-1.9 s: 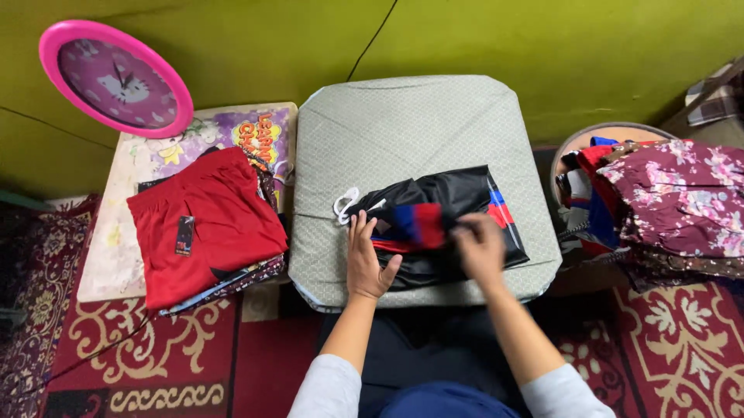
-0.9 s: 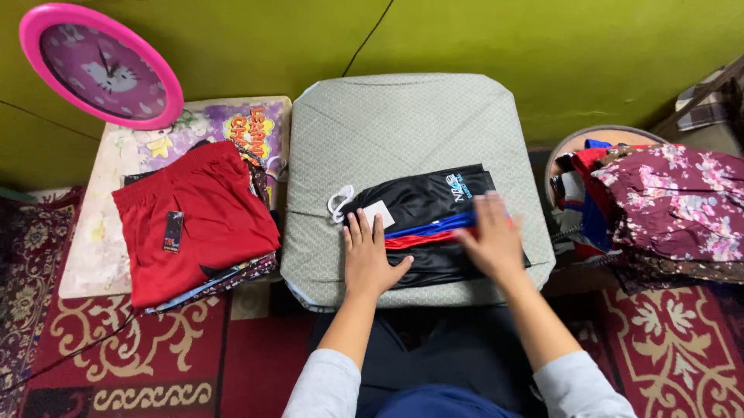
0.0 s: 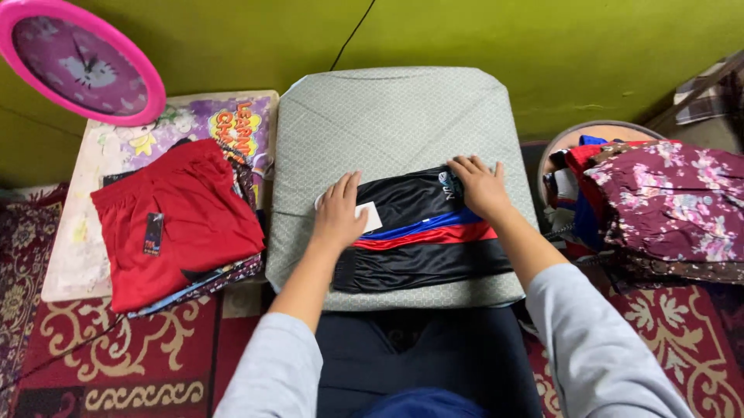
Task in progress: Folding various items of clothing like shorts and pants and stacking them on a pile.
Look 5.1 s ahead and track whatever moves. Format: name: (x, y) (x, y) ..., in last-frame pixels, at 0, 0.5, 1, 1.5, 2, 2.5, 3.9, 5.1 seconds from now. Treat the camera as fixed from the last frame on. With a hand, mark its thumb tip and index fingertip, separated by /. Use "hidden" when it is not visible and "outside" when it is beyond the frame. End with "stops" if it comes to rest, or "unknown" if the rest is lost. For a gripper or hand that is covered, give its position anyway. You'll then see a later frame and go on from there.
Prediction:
black shorts with red and blue stripes: (418, 230) (412, 204) (408, 202) (412, 220) (412, 228) stops
left hand: (365, 214)/(358, 172) (338, 180)/(345, 164) (351, 237)/(355, 239) (374, 246)/(374, 225) (402, 253)/(376, 216) (381, 239)/(360, 205) (383, 236)/(359, 201) (380, 241)/(359, 208)
right hand: (471, 184)/(447, 162) (483, 150)/(482, 143) (491, 224)/(488, 219) (465, 233)/(468, 212) (449, 238)/(466, 201) (395, 242)/(400, 202) (500, 267)/(486, 253) (429, 228)/(449, 197)

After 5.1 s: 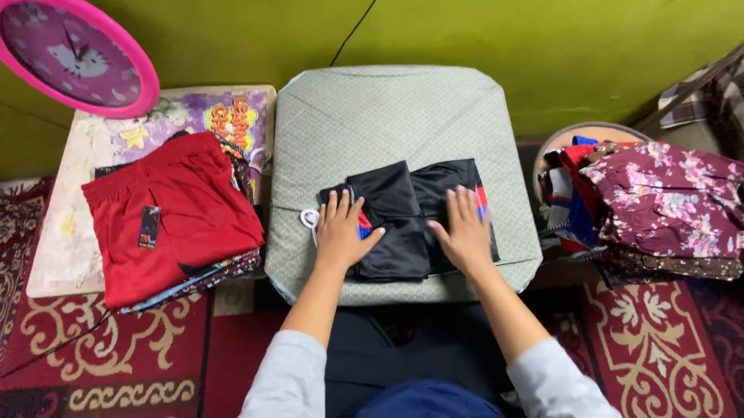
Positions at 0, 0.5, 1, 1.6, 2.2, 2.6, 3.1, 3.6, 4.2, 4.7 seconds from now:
black shorts with red and blue stripes: (407, 221) (407, 221) (410, 216) (408, 217) (408, 217) (408, 217) (413, 219) (417, 118) (416, 214) (419, 221)
left hand: (381, 233)/(360, 200) (366, 219)/(349, 185) (365, 218)/(342, 183) (387, 250)/(357, 195) (389, 252)/(356, 195) (389, 253)/(356, 195) (352, 203)/(353, 172) (334, 174)/(344, 155) (364, 257)/(358, 243) (401, 255)/(370, 207)
right hand: (429, 223)/(450, 193) (388, 240)/(401, 190) (412, 235)/(406, 226) (387, 250)/(396, 207) (438, 232)/(466, 201) (424, 196)/(438, 168) (465, 174)/(450, 155) (509, 131)/(519, 132) (483, 236)/(486, 226) (424, 244)/(435, 203)

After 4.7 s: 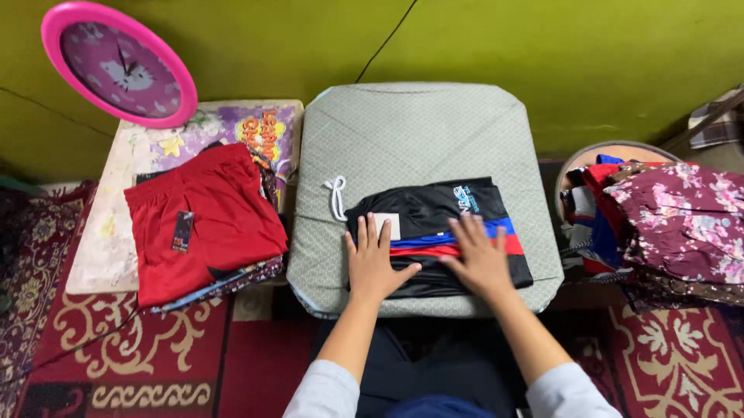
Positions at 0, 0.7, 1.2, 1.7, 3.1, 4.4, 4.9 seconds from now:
black shorts with red and blue stripes: (436, 238) (436, 238) (436, 238) (437, 235) (440, 230) (432, 240) (412, 237)
left hand: (416, 271)/(387, 222) (417, 268)/(387, 221) (415, 266)/(386, 218) (416, 260)/(385, 219) (409, 260)/(403, 234) (454, 189)/(463, 186) (397, 173)/(415, 177)
right hand: (440, 260)/(451, 219) (430, 223)/(445, 187) (464, 298)/(463, 262) (520, 278)/(510, 274) (423, 277)/(421, 245) (504, 275)/(516, 270) (446, 284)/(444, 273)

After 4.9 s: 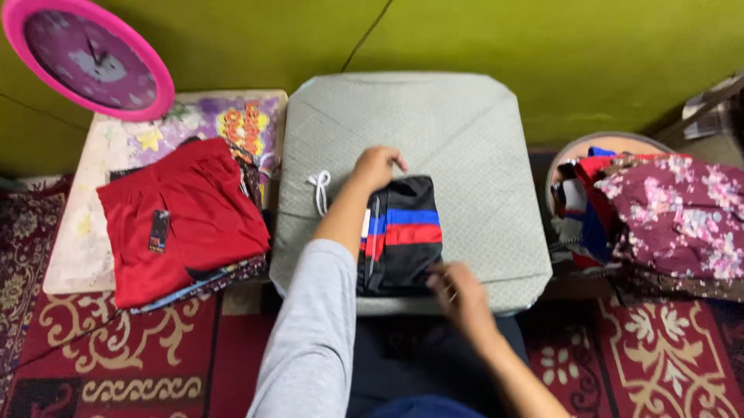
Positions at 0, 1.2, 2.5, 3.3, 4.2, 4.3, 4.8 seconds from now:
black shorts with red and blue stripes: (399, 233) (413, 199) (420, 232) (420, 232) (417, 235) (422, 235) (369, 204)
left hand: (386, 166)/(404, 170) (369, 154)/(379, 140) (415, 253)/(389, 215) (420, 253)/(390, 214) (385, 260)/(365, 239) (386, 252)/(372, 234) (329, 206)/(331, 173)
right hand: (431, 282)/(429, 271) (467, 227)/(476, 221) (421, 234)/(419, 212) (421, 234)/(426, 207) (451, 249)/(458, 223) (455, 247)/(464, 213) (410, 214)/(403, 181)

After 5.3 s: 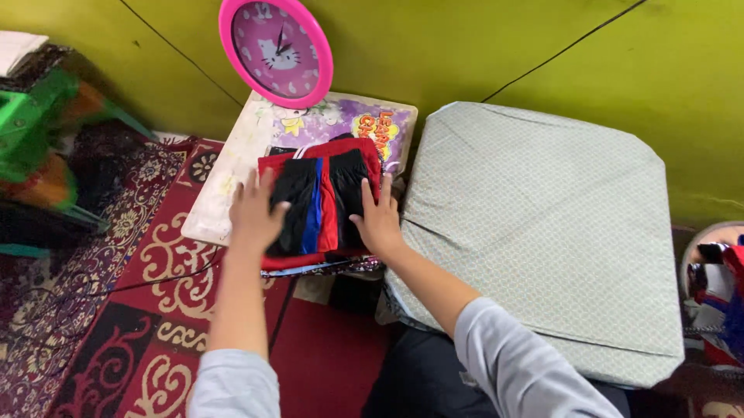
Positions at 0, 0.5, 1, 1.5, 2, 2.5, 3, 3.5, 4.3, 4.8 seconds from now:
maroon floral shorts: outside outside outside outside (642, 314) (582, 302) (579, 294) (547, 262) (530, 237) (533, 248)
left hand: (287, 207)/(271, 170) (335, 223)/(317, 195) (467, 233)/(470, 195) (737, 320)/(720, 312) (451, 280)/(458, 253) (441, 288)/(442, 267) (437, 247)/(435, 236) (443, 194)/(441, 178) (434, 273)/(421, 258) (432, 292)/(413, 259)
right hand: (352, 217)/(367, 179) (336, 238)/(336, 202) (668, 321)/(694, 300) outside (511, 337)/(508, 309) (649, 326)/(657, 314) (648, 311)/(668, 288) (615, 260)/(619, 260) (654, 334)/(657, 306) (655, 348)/(657, 334)

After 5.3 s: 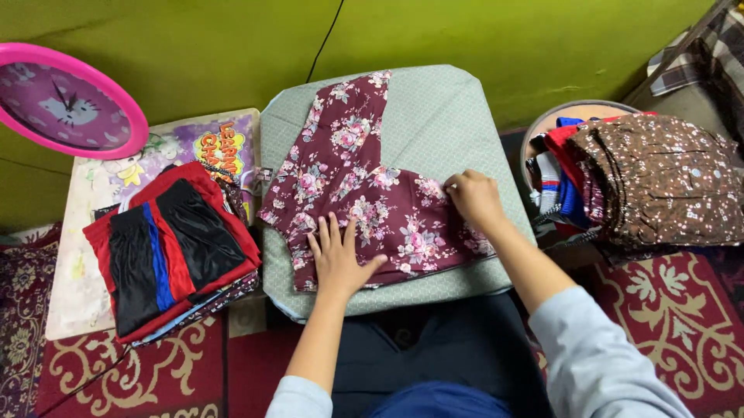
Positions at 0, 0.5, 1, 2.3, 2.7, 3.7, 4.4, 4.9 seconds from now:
maroon floral shorts: (366, 195) (368, 195) (372, 191) (373, 188) (374, 195) (383, 246) (395, 260) (390, 264)
left hand: (383, 261)/(353, 220) (385, 261)/(355, 218) (385, 262)/(356, 220) (372, 276)/(350, 225) (388, 288)/(383, 254) (314, 228)/(287, 221) (291, 221)/(283, 221) (295, 243)/(287, 244)
right hand: (450, 190)/(450, 185) (449, 219)/(451, 207) (480, 174)/(486, 165) (350, 268)/(350, 223) (456, 179)/(456, 155) (440, 158)/(447, 150) (502, 230)/(508, 228) (462, 189)/(461, 181)

